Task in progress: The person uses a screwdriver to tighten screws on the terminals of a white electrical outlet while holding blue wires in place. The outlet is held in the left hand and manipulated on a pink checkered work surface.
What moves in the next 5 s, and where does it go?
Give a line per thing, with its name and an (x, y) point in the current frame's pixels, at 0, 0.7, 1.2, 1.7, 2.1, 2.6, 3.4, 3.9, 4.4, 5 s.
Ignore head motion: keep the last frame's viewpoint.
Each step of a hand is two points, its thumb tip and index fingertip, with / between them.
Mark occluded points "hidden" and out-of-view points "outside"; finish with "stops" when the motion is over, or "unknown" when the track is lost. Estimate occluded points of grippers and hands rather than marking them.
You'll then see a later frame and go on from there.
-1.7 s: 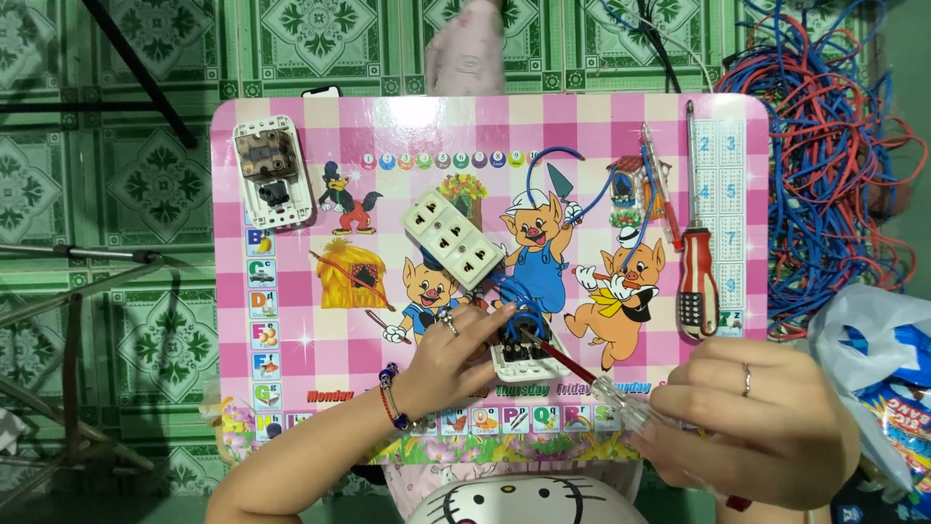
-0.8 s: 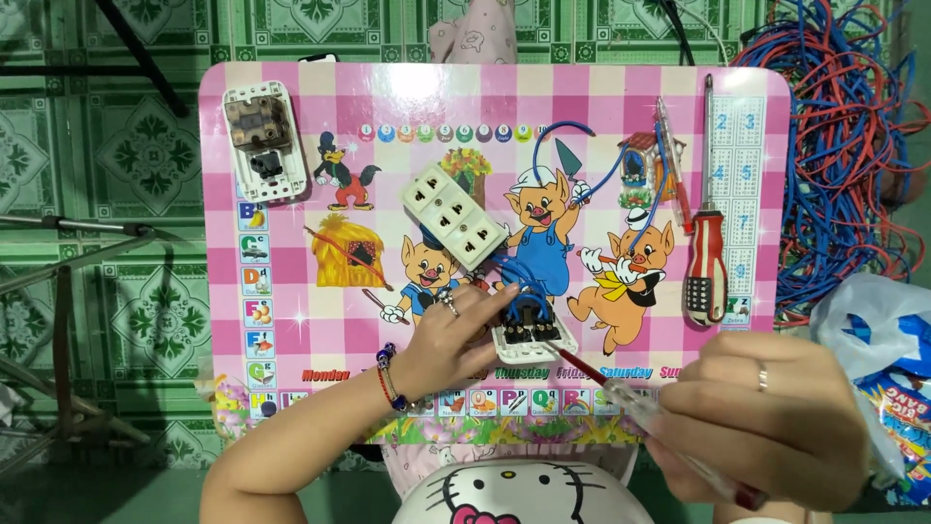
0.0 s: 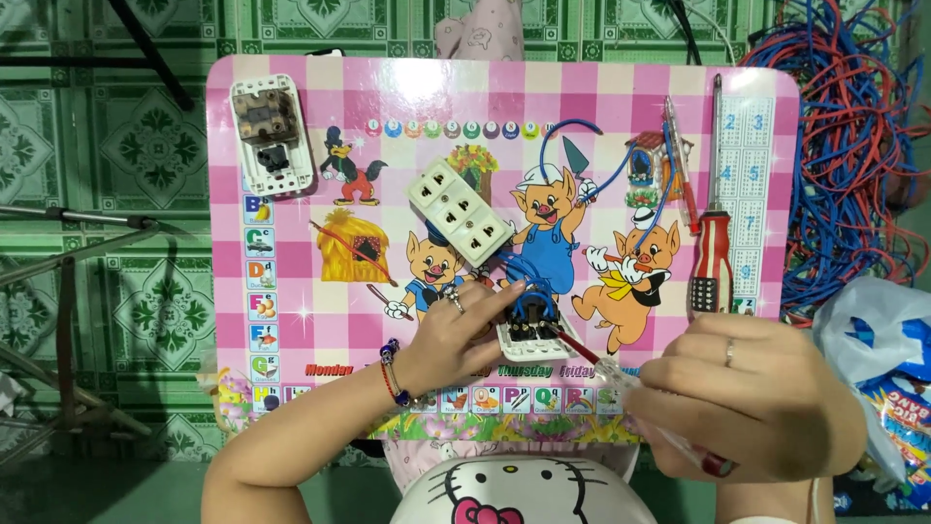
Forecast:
clear tester screwdriver with red cap: (634, 396) (633, 401) (626, 405) (624, 393) (627, 395) (626, 397) (612, 393) (648, 388) (659, 131) (642, 143)
right hand: (638, 406)/(628, 399) (648, 411)/(630, 409) (642, 433)/(632, 420) (646, 411)/(627, 409) (643, 410)/(629, 410) (639, 407)/(627, 413) (619, 408)/(609, 397) (644, 433)/(638, 410) (646, 137)/(645, 117) (642, 152)/(642, 130)

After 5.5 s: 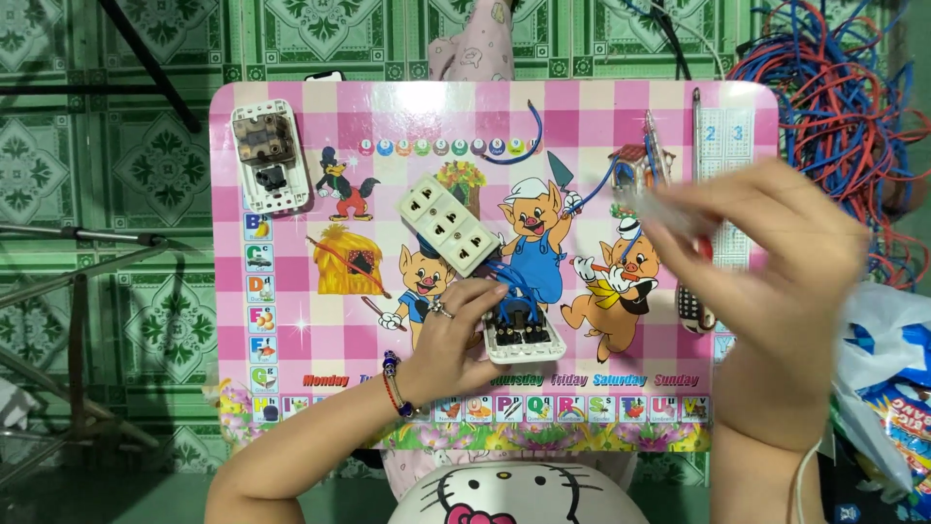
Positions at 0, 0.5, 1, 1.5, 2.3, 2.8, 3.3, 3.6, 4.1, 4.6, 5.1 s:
white outlet with black terminals and blue wires: (521, 323) (513, 333) (517, 342) stops
clear tester screwdriver with red cap: (666, 213) (624, 383) (586, 389) (572, 399) (557, 399) (555, 397) (576, 372) (576, 403) stops
left hand: (513, 354)/(502, 288) (538, 365)/(501, 293) (538, 365)/(504, 307) (542, 370)/(508, 304) (534, 366)/(506, 303) (533, 360)/(506, 303) (537, 360)/(508, 304) stops
right hand: (645, 224)/(661, 184) (605, 421)/(617, 386) (572, 406)/(574, 376) (562, 417)/(537, 379) (535, 412)/(537, 371) (528, 430)/(530, 395) (570, 393)/(570, 367) (593, 427)/(566, 397) (569, 429)/(554, 391) (578, 416)/(578, 404) (583, 430)/(551, 399)

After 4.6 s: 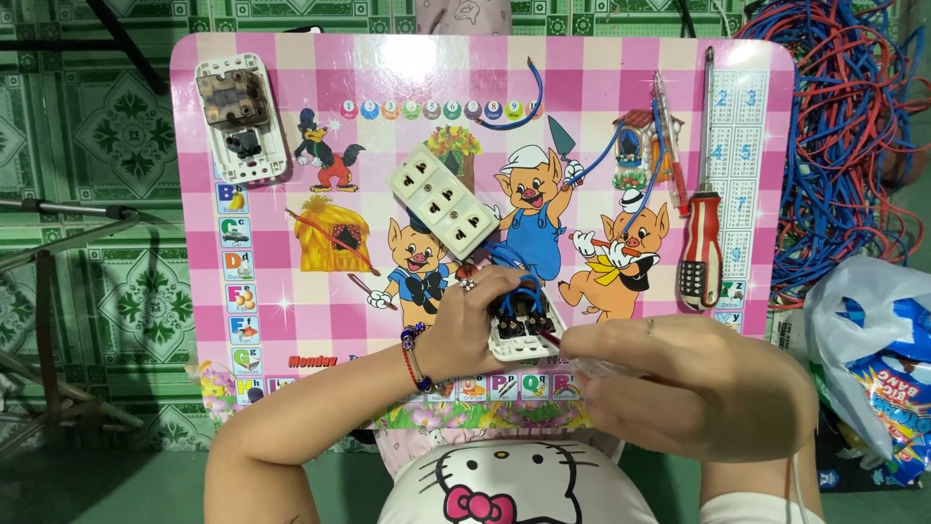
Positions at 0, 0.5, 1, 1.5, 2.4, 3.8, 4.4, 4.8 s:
right hand: (591, 397)/(592, 384) (597, 411)/(564, 381) (570, 412)/(570, 385) (571, 417)/(555, 377) (575, 413)/(560, 375) (566, 392)/(574, 381) (566, 387)/(566, 370) (566, 406)/(554, 376)

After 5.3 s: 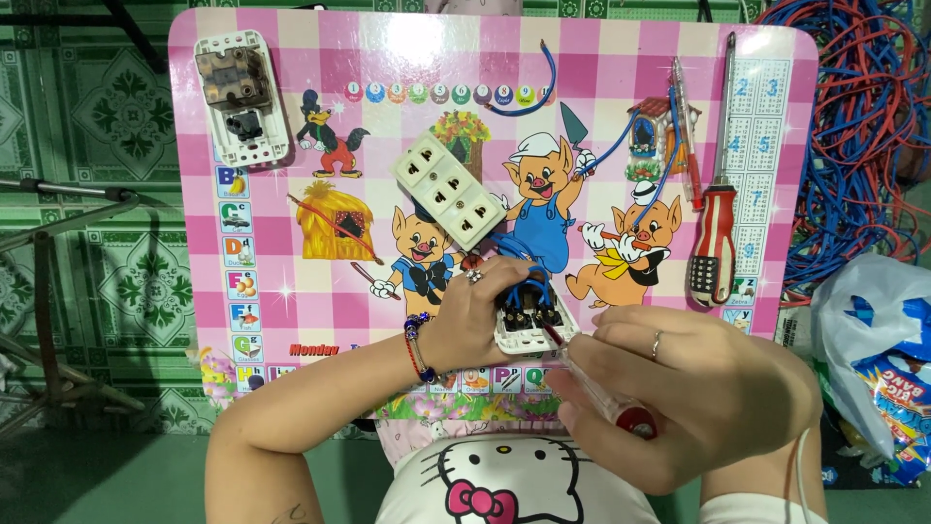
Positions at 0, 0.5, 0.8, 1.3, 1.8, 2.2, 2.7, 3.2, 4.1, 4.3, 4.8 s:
clear tester screwdriver with red cap: (589, 380) (591, 384) (583, 387) (621, 388) (595, 370) (581, 397) (588, 384) (587, 393) (613, 333) (621, 354) (617, 331)
right hand: (572, 404)/(573, 370) (574, 405)/(571, 374) (564, 351)/(578, 399) (613, 416)/(594, 380) (570, 382)/(576, 367) (544, 374)/(553, 443) (562, 369)/(563, 428) (546, 358)/(568, 420) (631, 404)/(616, 357) (691, 441)/(647, 408) (681, 408)/(652, 389)

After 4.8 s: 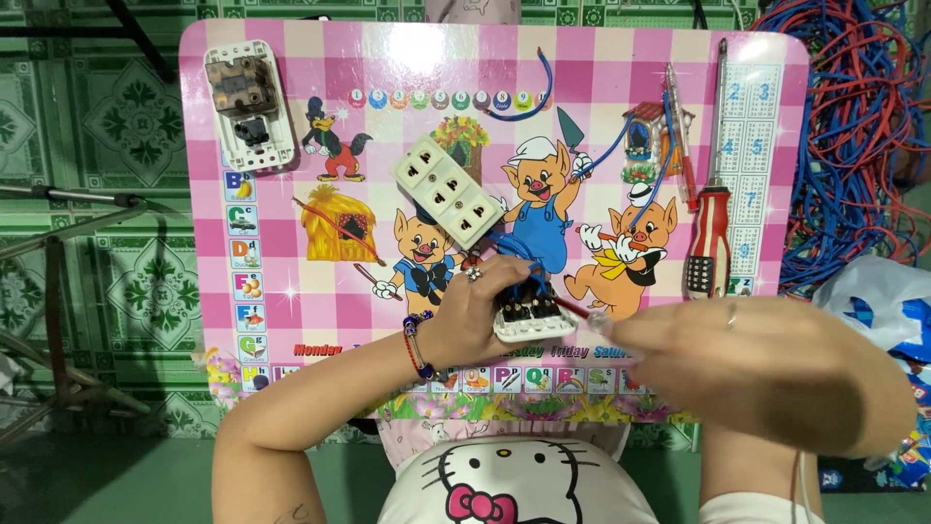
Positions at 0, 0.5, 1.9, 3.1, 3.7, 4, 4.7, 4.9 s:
white outlet with black terminals and blue wires: (529, 307) (541, 238) (518, 199) stops
clear tester screwdriver with red cap: (612, 325) (638, 180) (625, 202) (600, 292) (591, 296) stops
cream triple socket block: (449, 192) (428, 145) (396, 137) stops
left hand: (546, 326)/(520, 271) (542, 250)/(534, 207) (517, 197)/(537, 180) (523, 189)/(547, 173) (528, 195)/(550, 177) (535, 200)/(553, 186) (540, 211)/(558, 187) (536, 211)/(558, 190)
right hand: (675, 399)/(647, 380) (668, 169)/(655, 124) (660, 191)/(629, 187) (562, 263)/(563, 262) stops

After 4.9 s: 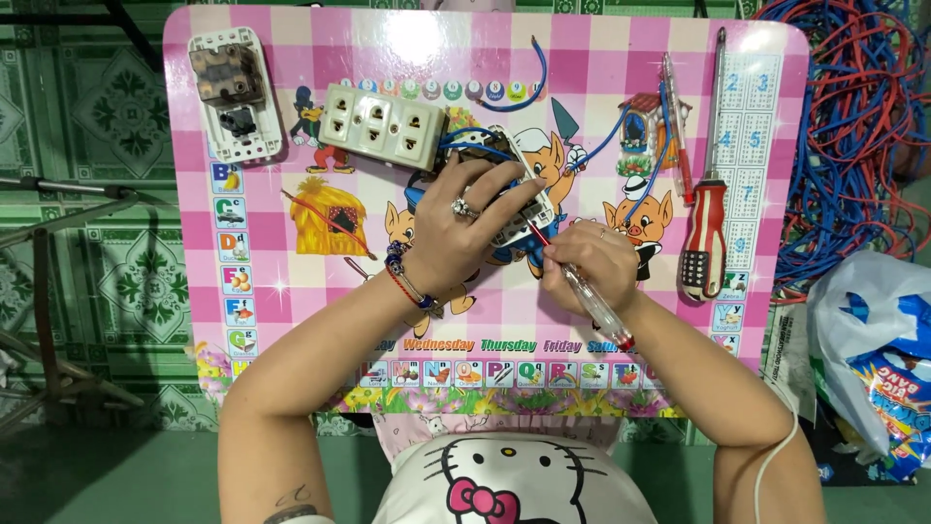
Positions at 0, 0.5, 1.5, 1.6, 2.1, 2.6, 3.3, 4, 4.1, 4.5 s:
white outlet with black terminals and blue wires: (506, 185) (505, 186) (506, 185) (505, 186) (507, 186) (513, 172) (505, 157) (507, 156) stops
clear tester screwdriver with red cap: (580, 285) (587, 291) (580, 289) (580, 289) (590, 294) (579, 277) (590, 272) (593, 253) (593, 252) (584, 253)
left hand: (523, 199)/(544, 178) (523, 197)/(543, 178) (525, 202)/(542, 183) (525, 203)/(541, 182) (525, 206)/(540, 184) (545, 229)/(548, 194) (529, 209)/(544, 182) (506, 214)/(497, 215) (503, 215)/(495, 207) (502, 209)/(495, 203)
right hand: (546, 254)/(550, 254) (553, 257)/(555, 260) (547, 255)/(554, 257) (551, 255)/(556, 257) (555, 261)/(558, 263) (543, 241)/(550, 242) (552, 235)/(555, 243) (551, 235)/(550, 233) (552, 231)/(551, 231) (544, 232)/(542, 228)

